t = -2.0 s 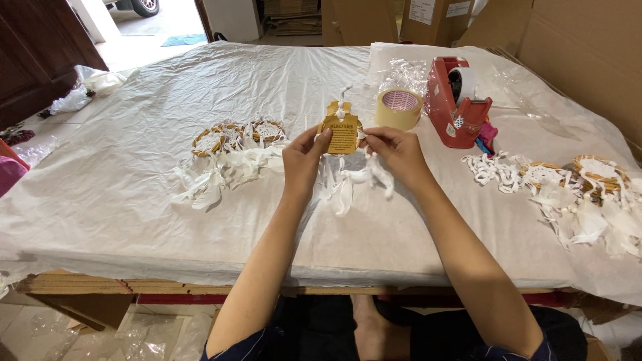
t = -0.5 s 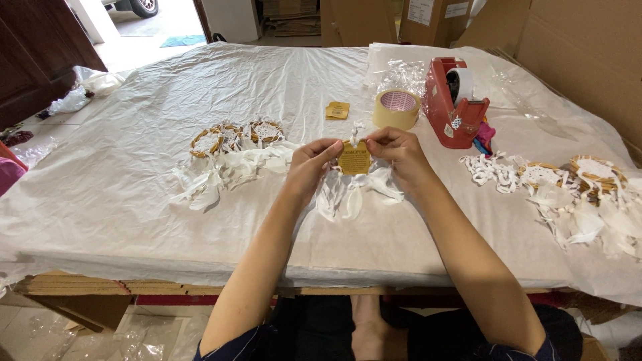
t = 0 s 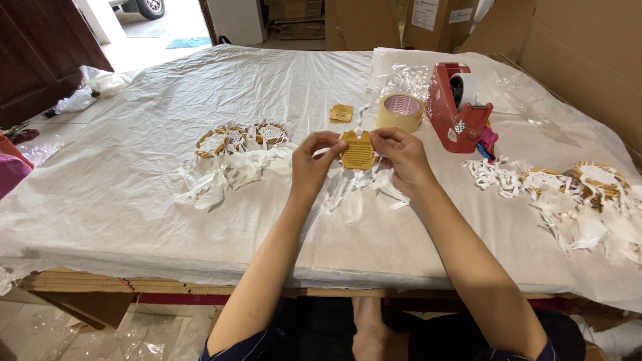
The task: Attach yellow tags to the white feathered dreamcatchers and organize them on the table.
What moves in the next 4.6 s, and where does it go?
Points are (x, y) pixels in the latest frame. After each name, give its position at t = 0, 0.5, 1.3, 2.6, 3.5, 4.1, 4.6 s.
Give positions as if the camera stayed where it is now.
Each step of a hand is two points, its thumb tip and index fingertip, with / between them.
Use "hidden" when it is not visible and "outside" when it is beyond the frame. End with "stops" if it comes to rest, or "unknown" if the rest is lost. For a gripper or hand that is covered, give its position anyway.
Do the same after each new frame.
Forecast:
right hand: (368, 135)/(372, 130) (374, 131)/(381, 125) (372, 136)/(378, 129) (367, 139)/(375, 131) (367, 140)/(373, 133) (365, 142)/(372, 139) (359, 156)/(369, 142)

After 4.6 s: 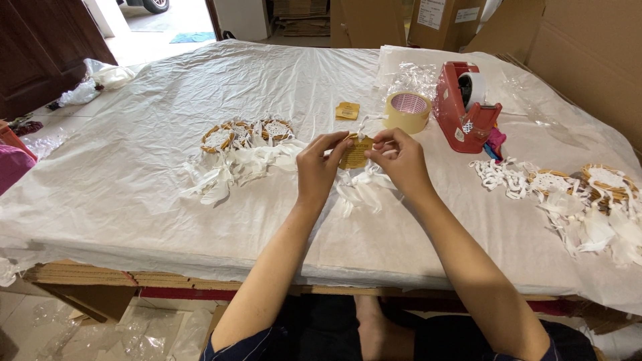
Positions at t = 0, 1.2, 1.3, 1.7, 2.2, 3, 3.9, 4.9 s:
white feathered dreamcatcher: (358, 168) (363, 172) (362, 172) (362, 172) (365, 188) (370, 192) (373, 183) (379, 177)
yellow printed tag: (355, 152) (364, 157) (361, 157) (361, 157) (366, 179) (372, 185) (375, 173) (380, 165)
left hand: (351, 141)/(348, 133) (353, 142)/(349, 138) (352, 140)/(350, 136) (350, 139)/(348, 136) (370, 156)/(369, 145) (373, 159)/(373, 158) (377, 168)/(377, 163) (376, 163)/(372, 146)
right hand: (365, 153)/(375, 140) (368, 142)/(370, 144) (367, 143)/(370, 145) (367, 142)/(374, 124) (368, 143)/(370, 135) (372, 141)/(375, 144) (383, 134)/(384, 131) (394, 127)/(395, 125)

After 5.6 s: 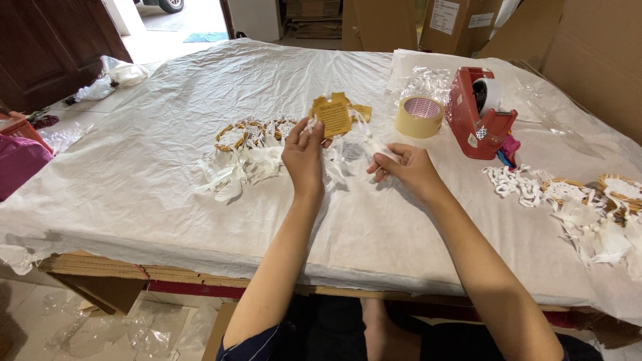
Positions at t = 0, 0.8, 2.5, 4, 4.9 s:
white feathered dreamcatcher: (336, 130) (311, 145) (332, 160) (367, 150) (234, 81)
yellow printed tag: (332, 115) (305, 122) hidden hidden hidden
left hand: (320, 122)/(310, 118) (312, 137)/(308, 132) (329, 142)/(351, 138) (364, 137)/(354, 126) (222, 83)/(213, 76)
right hand: (374, 156)/(373, 153) (391, 144)/(373, 157) unknown

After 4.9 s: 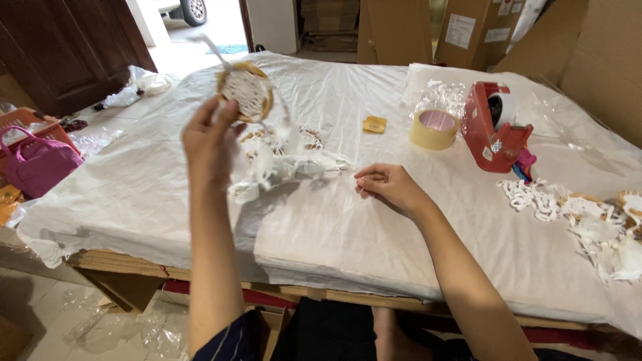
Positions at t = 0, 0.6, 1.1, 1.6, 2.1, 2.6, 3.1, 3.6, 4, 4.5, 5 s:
white feathered dreamcatcher: (249, 102) (283, 141) stops
white feathered dreamcatcher: (634, 207) (634, 207) (634, 207) (634, 207) (634, 207) (634, 207) (634, 207) (634, 207) (634, 207) (641, 214) outside
left hand: (237, 104)/(230, 97) (278, 139)/(266, 132) (261, 131)/(262, 125) (259, 150)/(263, 140) (291, 145)/(290, 136) (280, 147)/(290, 138) (284, 150)/(297, 140) (310, 135)/(315, 124) (395, 180)/(401, 177) (409, 191)/(405, 183) (438, 191)/(428, 191)
right hand: (357, 184)/(355, 176) (358, 184)/(357, 178) (359, 183)/(356, 179) (358, 183)/(355, 180) (358, 182)/(354, 182) (358, 183)/(354, 182) (358, 183)/(354, 182) (360, 181)/(356, 179) (472, 149)/(474, 144) (613, 211)/(631, 214) outside

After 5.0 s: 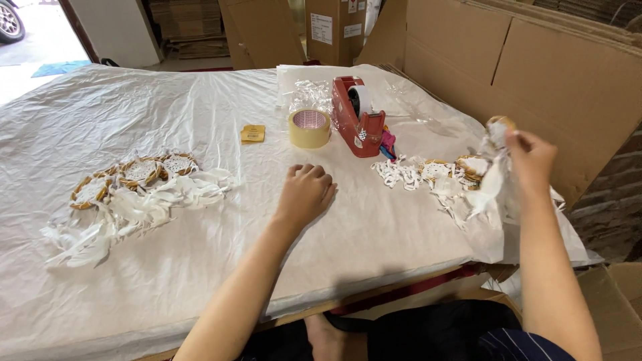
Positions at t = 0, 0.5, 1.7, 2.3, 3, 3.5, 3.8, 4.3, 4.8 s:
white feathered dreamcatcher: (499, 140) (351, 137) (250, 143) (253, 144) (238, 145) (272, 153) (264, 149) (243, 145) (258, 148)
left hand: (334, 185)/(325, 187) (311, 150)/(327, 146) (245, 128)/(239, 127) (245, 127)/(240, 126) (228, 130)/(222, 128) (276, 136)/(264, 133) (265, 133)/(256, 130) (235, 130)/(229, 129) (255, 131)/(249, 131)
right hand: (506, 131)/(506, 129) (354, 146)/(352, 140) (307, 157)/(309, 144) (313, 148)/(312, 145) (305, 178)/(306, 166) (296, 177)/(297, 160) (300, 177)/(299, 172) (299, 167)/(303, 170) (296, 185)/(303, 146)

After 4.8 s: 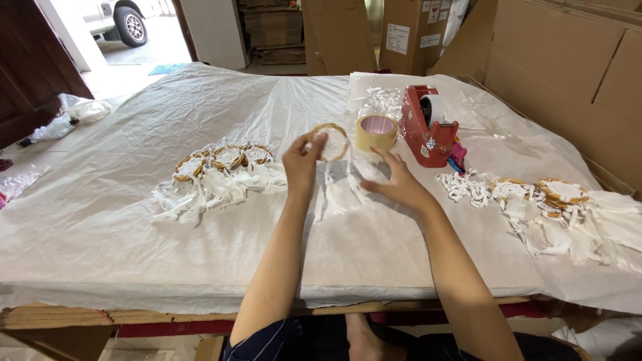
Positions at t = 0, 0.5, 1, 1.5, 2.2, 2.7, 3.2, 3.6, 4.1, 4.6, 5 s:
white feathered dreamcatcher: (329, 148) (391, 148) (399, 143) (412, 140) (385, 151) (400, 147) (408, 142) (396, 145) (400, 143) (425, 136) (427, 135)
left hand: (327, 133)/(322, 133) (358, 165)/(357, 155) (352, 169)/(356, 161) (345, 172)/(348, 165) (370, 183)/(363, 158) (358, 172)/(351, 168) (343, 176)/(342, 168) (359, 158)/(360, 149) (382, 187)/(377, 179) (375, 182)/(374, 175) (355, 179)/(365, 171)
right hand: (359, 187)/(370, 152) (397, 142)/(401, 138) (406, 138)/(411, 135) (421, 135)/(426, 133) (391, 144)/(398, 138) (409, 136)/(413, 134) (417, 133)/(422, 132) (403, 138)/(409, 136) (408, 135)/(416, 132) (434, 129)/(438, 130) (435, 128)/(439, 129)

